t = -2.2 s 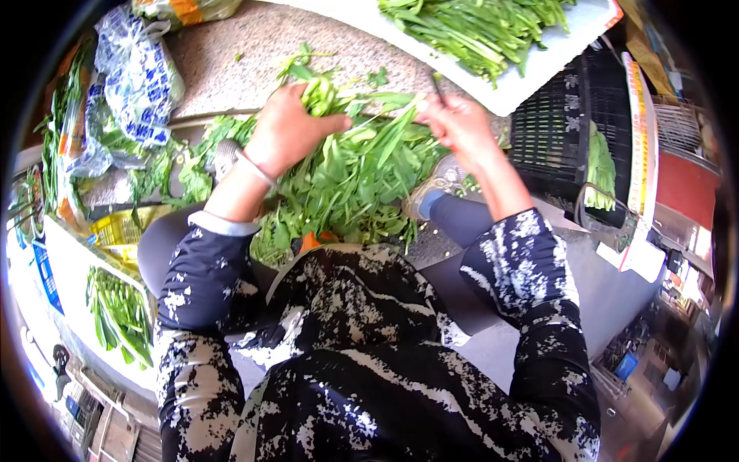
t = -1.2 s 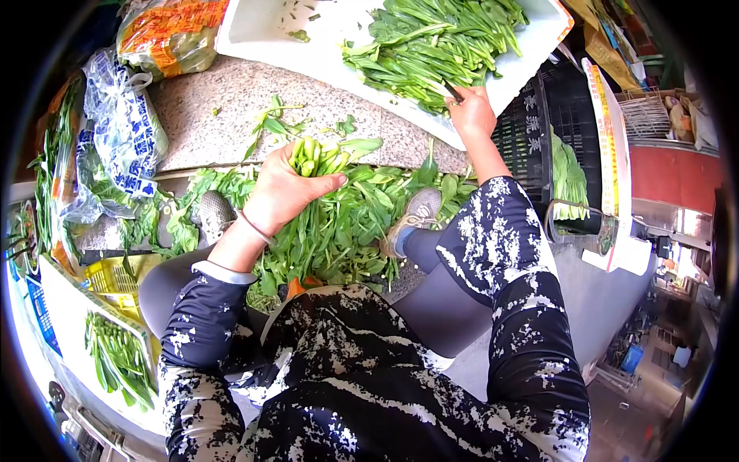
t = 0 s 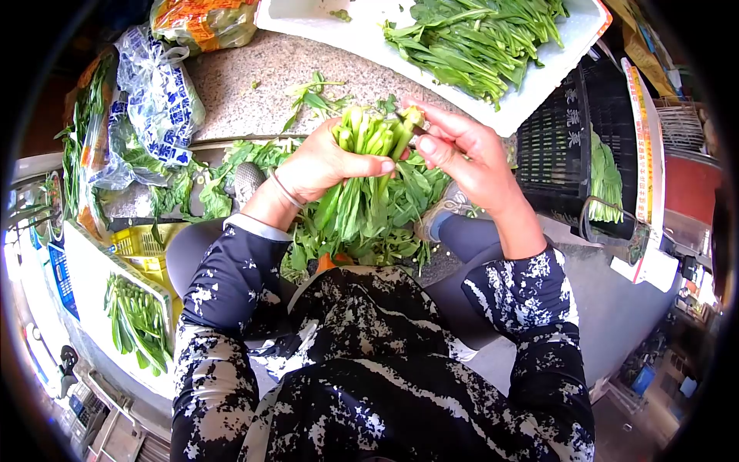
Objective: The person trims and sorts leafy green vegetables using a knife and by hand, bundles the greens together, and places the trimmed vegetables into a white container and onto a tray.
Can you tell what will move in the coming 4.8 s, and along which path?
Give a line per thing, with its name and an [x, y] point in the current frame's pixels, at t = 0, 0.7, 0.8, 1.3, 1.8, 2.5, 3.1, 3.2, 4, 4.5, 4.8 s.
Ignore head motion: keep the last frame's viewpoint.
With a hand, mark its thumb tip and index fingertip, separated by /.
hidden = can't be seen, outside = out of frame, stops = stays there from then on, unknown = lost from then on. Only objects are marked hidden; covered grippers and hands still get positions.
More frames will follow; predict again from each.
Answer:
small knife with red handle: [416, 129] [425, 144] [429, 143] [440, 136] [438, 131] [409, 131] [491, 95] [499, 92] [491, 80] [539, 61] [453, 85]
bundle of leafy greens: [361, 159] [362, 176] [363, 177] [365, 173] [368, 162] [364, 154] [347, 151] [344, 143] [334, 136] [347, 128] [401, 158]
leafy green stalk: [403, 136] [402, 162] [403, 164] [403, 154] [402, 154] hidden hidden hidden hidden hidden hidden
leafy green stalk: hidden hidden hidden hidden hidden hidden hidden hidden hidden [471, 56] [393, 110]
left hand: [391, 165]/[399, 133] [383, 188]/[402, 154] [380, 192]/[401, 160] [390, 184]/[412, 147] [397, 168]/[398, 147] [388, 158]/[385, 135] [373, 147]/[365, 129] [369, 138]/[363, 119] [361, 135]/[356, 113] [370, 142]/[368, 124] [396, 159]/[401, 136]
right hand: [422, 140]/[408, 104] [429, 157]/[414, 136] [439, 151]/[414, 136] [411, 161]/[414, 142] [407, 143]/[420, 131] [409, 138]/[401, 125] [446, 116]/[458, 108] [492, 93]/[499, 89] [488, 85]/[496, 79] [524, 72]/[523, 71] [440, 105]/[439, 103]

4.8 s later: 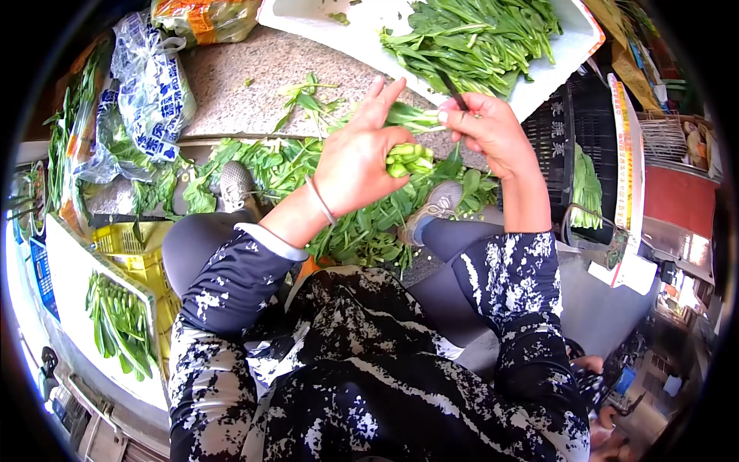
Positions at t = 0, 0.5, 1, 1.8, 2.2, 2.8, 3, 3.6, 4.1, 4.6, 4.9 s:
small knife with red handle: [456, 96] [432, 110] [455, 102] [448, 121] [464, 116] [424, 135] [425, 140] [485, 71] [428, 110] [420, 110] [433, 100]
bundle of leafy greens: [404, 162] [385, 143] [372, 163] [373, 166] [364, 158] [361, 158] [365, 162] [360, 132] [383, 141] [375, 142] [368, 142]
leafy green stalk: [398, 115] [396, 110] [410, 123] [414, 132] [419, 142] [395, 156] hidden hidden hidden hidden hidden
left hand: [398, 162]/[405, 140] [385, 157]/[386, 130] [397, 171]/[396, 150] [397, 171]/[401, 150] [391, 161]/[394, 140] [385, 159]/[387, 137] [396, 163]/[401, 139] [385, 134]/[383, 116] [400, 163]/[406, 126] [400, 137]/[401, 118] [393, 138]/[396, 112]
right hand: [443, 114]/[441, 112] [436, 114]/[419, 98] [455, 106]/[440, 88] [429, 123]/[422, 98] [442, 111]/[441, 100] [406, 142]/[406, 130] [400, 145]/[396, 135] [485, 74]/[487, 72] [426, 126]/[429, 115] [426, 124]/[415, 99] [434, 110]/[427, 96]

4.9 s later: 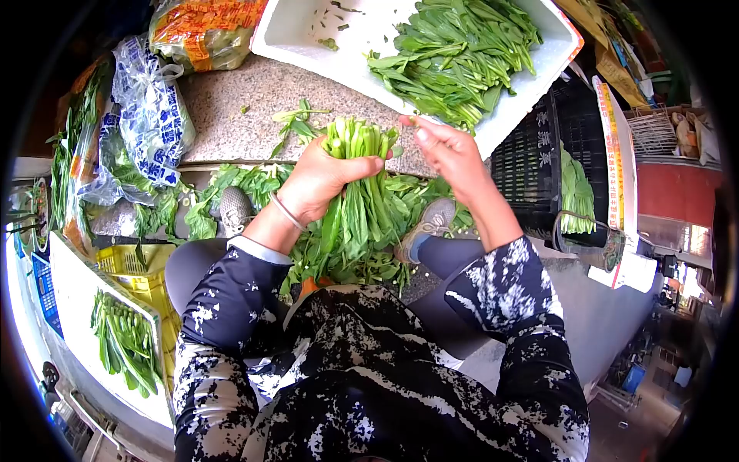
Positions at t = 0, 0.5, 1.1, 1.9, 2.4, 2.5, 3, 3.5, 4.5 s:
small knife with red handle: [416, 124] [405, 121] [394, 119] [438, 64] [443, 122] [450, 117] [483, 94] [476, 107] [423, 137]
bundle of leafy greens: [356, 169] [340, 147] [308, 132] [295, 118] [301, 131] [299, 128] [306, 133] [313, 141] [359, 162]
loose green leaf: hidden hidden hidden hidden [427, 107] [386, 110] hidden hidden hidden
left hand: [378, 164]/[380, 138] [361, 137]/[361, 106] [318, 117]/[326, 95] [307, 98]/[311, 81] [315, 110]/[318, 88] [318, 108]/[320, 86] [322, 112]/[326, 89] [332, 123]/[330, 104] [388, 164]/[377, 148]
right hand: [416, 134]/[410, 120] [410, 80]/[415, 63] [399, 131]/[395, 115] [429, 71]/[437, 63] [435, 128]/[442, 124] [423, 131]/[420, 132] [474, 95]/[479, 93] [473, 114]/[479, 104] [427, 120]/[398, 120]

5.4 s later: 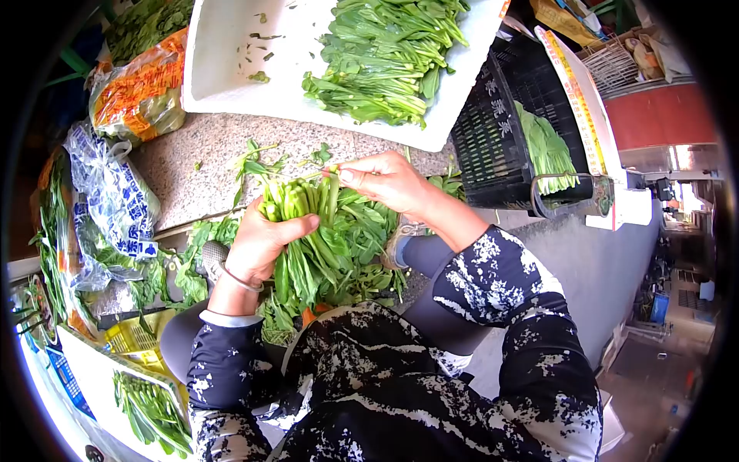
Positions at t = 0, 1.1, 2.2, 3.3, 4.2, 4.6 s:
small knife with red handle: [329, 173] hidden [306, 167] [321, 162] [335, 131] [335, 133]
bundle of leafy greens: [298, 225] [288, 207] [286, 223] [281, 235] [275, 250] [285, 241]
leafy green stalk: hidden [372, 92] [294, 171] [292, 179] [296, 198] [319, 194]
left hand: [316, 222]/[311, 191] [309, 196]/[305, 175] [303, 220]/[298, 192] [300, 232]/[295, 208] [264, 233]/[291, 207] [279, 219]/[296, 188]
right hand: [341, 178]/[334, 179] [396, 105]/[402, 97] [302, 175]/[297, 168] [319, 149]/[308, 164] [317, 136]/[311, 145] [311, 159]/[316, 152]

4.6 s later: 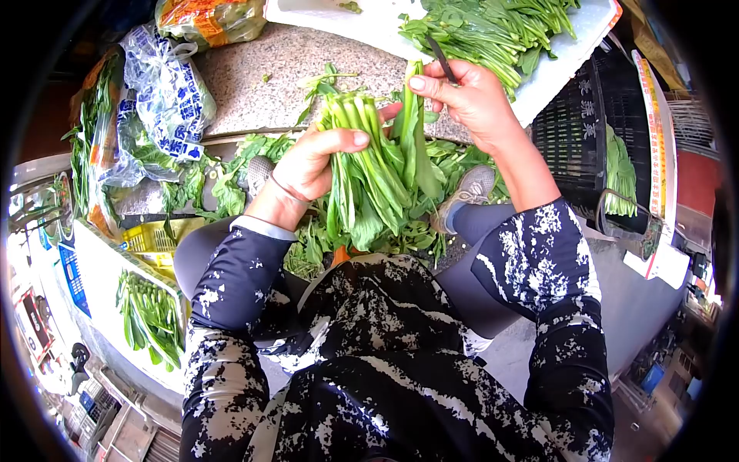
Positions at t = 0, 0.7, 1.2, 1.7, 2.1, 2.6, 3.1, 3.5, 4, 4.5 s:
small knife with red handle: [445, 66] [438, 63] [425, 87] [394, 96] [413, 98] [449, 80] [428, 90] [461, 70] [481, 59] [495, 47]
bundle of leafy greens: [360, 159] [367, 164] [368, 158] [371, 143] [369, 146] [367, 163] [379, 166] [372, 159] [372, 144] [371, 136]
leafy green stalk: [412, 121] [401, 129] [399, 126] [392, 110] [394, 112] [399, 129] [412, 145] hidden hidden hidden
left hand: [363, 132]/[387, 108] [381, 151]/[393, 127] [375, 143]/[391, 117] [392, 158]/[386, 137] [384, 162]/[380, 129] [361, 137]/[398, 120] [382, 138]/[414, 119] [374, 133]/[391, 115] [376, 124]/[395, 97] [389, 118]/[396, 86]
right hand: [414, 83]/[417, 79] [416, 69]/[413, 84] [399, 97]/[400, 95] [397, 109]/[394, 96] [421, 106]/[408, 105] [428, 92]/[418, 82] [407, 101]/[402, 99] [498, 64]/[498, 67] [487, 66]/[482, 61] [483, 50]/[486, 47]

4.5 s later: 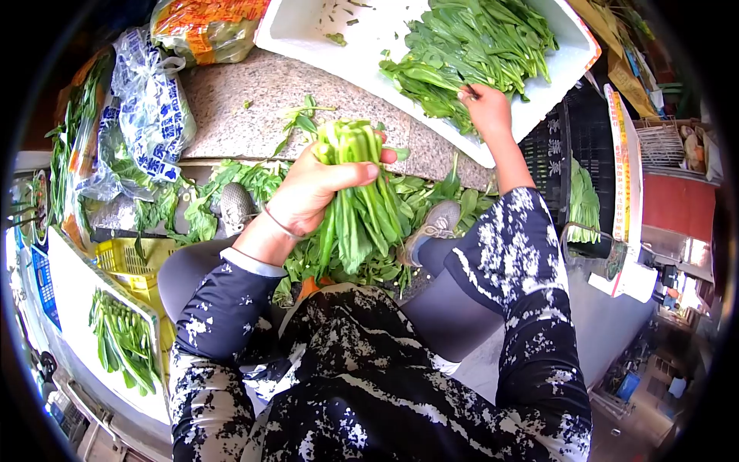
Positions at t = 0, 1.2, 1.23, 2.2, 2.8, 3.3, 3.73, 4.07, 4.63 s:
small knife with red handle: [471, 91] [414, 125] [415, 124] [430, 132] [419, 149] [438, 179] [435, 176] [438, 180] [502, 126]
bundle of leafy greens: [353, 185] [377, 172] [377, 172] [381, 166] [44, 245] [88, 310] [82, 314] [77, 319] [98, 305]
leafy green stalk: [425, 76] [397, 138] [397, 139] hidden hidden hidden hidden hidden hidden
left hand: [372, 170]/[379, 137] [387, 189]/[375, 159] [387, 190]/[374, 160] [392, 200]/[386, 160] [68, 210]/[58, 192] [96, 293]/[83, 279] [92, 307]/[86, 296] [98, 290]/[87, 283] [88, 300]/[74, 285]
right hand: [460, 94]/[463, 91] [417, 140]/[412, 125] [420, 138]/[415, 123] [413, 142]/[411, 141] [403, 124]/[400, 121] [432, 156]/[433, 158] [432, 156]/[431, 160] [436, 162]/[436, 164] [490, 128]/[485, 130]

